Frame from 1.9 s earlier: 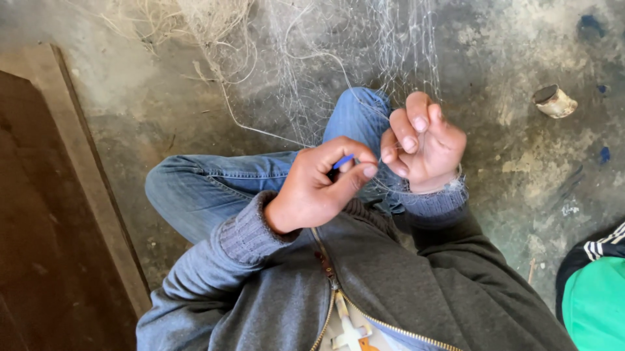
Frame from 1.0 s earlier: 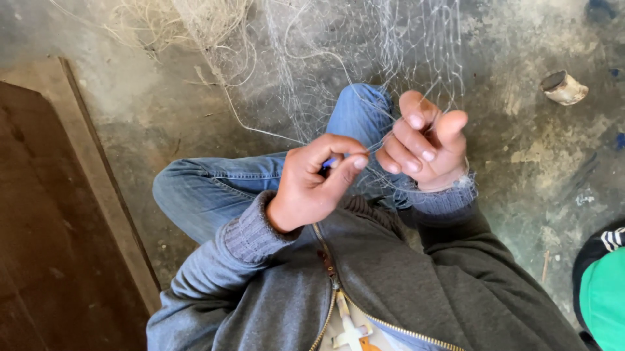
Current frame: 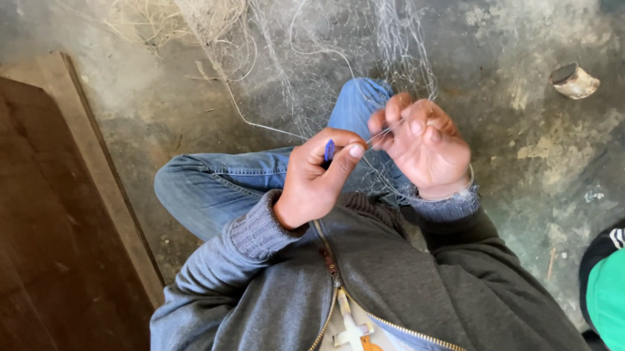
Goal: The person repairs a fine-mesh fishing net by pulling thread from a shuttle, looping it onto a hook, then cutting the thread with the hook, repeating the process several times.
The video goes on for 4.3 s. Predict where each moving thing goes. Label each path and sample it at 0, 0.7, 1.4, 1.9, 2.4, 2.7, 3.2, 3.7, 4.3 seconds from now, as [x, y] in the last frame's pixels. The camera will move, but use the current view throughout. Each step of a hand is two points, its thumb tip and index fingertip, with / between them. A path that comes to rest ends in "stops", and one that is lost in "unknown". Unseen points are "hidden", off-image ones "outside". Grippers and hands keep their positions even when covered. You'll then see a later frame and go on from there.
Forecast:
blue netting shuttle: [329, 152] [345, 157] [372, 151] [362, 147] [309, 194] [339, 324] [387, 166] [421, 189] [403, 229]
left hand: [359, 144]/[365, 148] [367, 154]/[373, 159] [394, 154]/[399, 140] [393, 153]/[390, 152] [326, 198]/[338, 194] [366, 270]/[356, 270] [371, 176]/[380, 159] [408, 190]/[431, 178] [398, 239]/[406, 210]
right hand: [428, 133]/[416, 133] [391, 147]/[416, 141] [381, 156]/[408, 152] [403, 155]/[418, 146] [401, 161]/[422, 150] [403, 164]/[417, 152] [391, 171]/[412, 162] [398, 176]/[413, 162] [386, 180]/[418, 158]

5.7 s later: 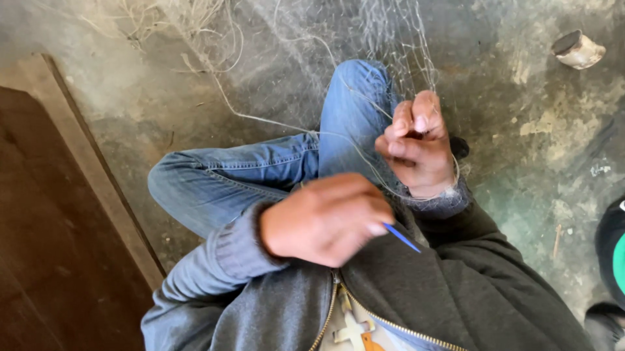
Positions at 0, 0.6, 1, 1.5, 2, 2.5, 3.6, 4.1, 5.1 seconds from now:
blue netting shuttle: [393, 231] [426, 200] [367, 152] [370, 122] [371, 94] [356, 111] [352, 103] [349, 132] [352, 135]
fine-mesh fishing net: [376, 54] [385, 51] [377, 46] [378, 44] [370, 42] [374, 44] [374, 46] [381, 47] [379, 49]
left hand: [377, 227]/[388, 222] [403, 192]/[413, 181] [369, 154]/[352, 121] [353, 103]/[373, 93] [341, 88]/[369, 78] [393, 126]/[397, 131] [391, 114]/[394, 123] [380, 136]/[377, 145] [383, 142]/[382, 148]
right hand: [392, 150]/[420, 128] [469, 140]/[433, 131] [447, 115]/[421, 129] [446, 117]/[428, 126] [427, 133]/[416, 124] [439, 140]/[428, 138] [432, 151]/[424, 125] [444, 139]/[434, 128] [438, 136]/[432, 131]

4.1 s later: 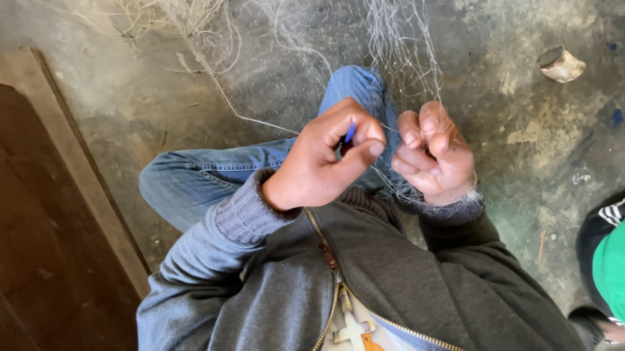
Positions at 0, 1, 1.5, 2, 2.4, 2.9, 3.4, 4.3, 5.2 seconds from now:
blue netting shuttle: [349, 136] [351, 139] [345, 139] [335, 138] [339, 148] [382, 153] [379, 118] [379, 172] [399, 82]
fine-mesh fishing net: [381, 54] [379, 56] [387, 61] [400, 66] [409, 80] [420, 74] [420, 73] [424, 73] [431, 57]
left hand: [379, 140]/[375, 149] [382, 146]/[381, 152] [377, 146]/[378, 152] [372, 150]/[375, 149] [382, 147]/[386, 132] [382, 163]/[389, 120] [418, 132]/[427, 94] [374, 174]/[390, 161] [436, 117]/[452, 85]
right hand: [439, 144]/[430, 134] [434, 141]/[428, 137] [440, 136]/[434, 130] [452, 139]/[447, 135] [446, 152]/[448, 144] [452, 150]/[454, 140] [454, 167]/[449, 152] [463, 159]/[468, 146] [473, 179]/[470, 164]

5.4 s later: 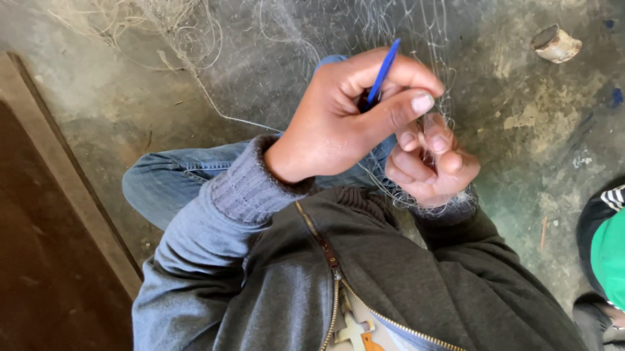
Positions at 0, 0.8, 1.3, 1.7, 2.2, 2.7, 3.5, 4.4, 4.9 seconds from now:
blue netting shuttle: [381, 76] [367, 120] [352, 126] [332, 123] [276, 201] [349, 165] [375, 84] [346, 118] [350, 120]
fine-mesh fishing net: [402, 37] [399, 53] [405, 56] [399, 60] [400, 59] [405, 56] [391, 50] stops
left hand: [425, 102]/[434, 94] [400, 132]/[390, 143] [379, 133]/[373, 144] [362, 128]/[357, 137] [290, 208]/[317, 189] [339, 164]/[346, 137] [409, 105]/[406, 116] [378, 136]/[371, 147] [381, 133]/[377, 145]
right hand: [451, 163]/[440, 151] [442, 153]/[449, 133] [423, 135]/[444, 127] [414, 130]/[431, 124] [412, 124]/[431, 120] [418, 125]/[435, 120] [419, 141]/[428, 130] [413, 122]/[432, 118] [409, 119]/[431, 115]

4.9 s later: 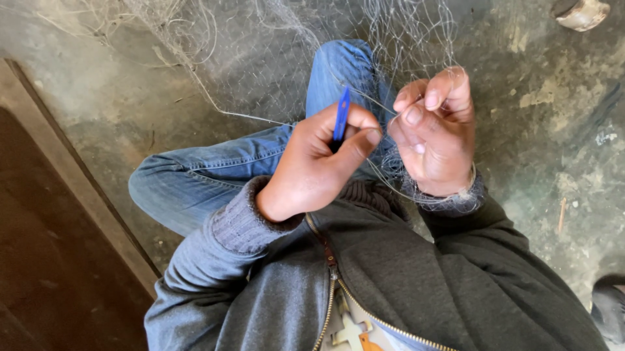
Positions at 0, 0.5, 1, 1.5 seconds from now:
blue netting shuttle: [342, 118] [273, 127] [217, 347] [353, 126]
fine-mesh fishing net: [388, 41] [383, 41] [378, 39] [376, 37]
left hand: [376, 131]/[372, 143] [293, 148]/[303, 121] [334, 254]/[291, 256] [350, 130]/[338, 117]
right hand: [408, 113]/[432, 107] [400, 116]/[425, 112] [395, 128]/[424, 123] [398, 137]/[421, 127]

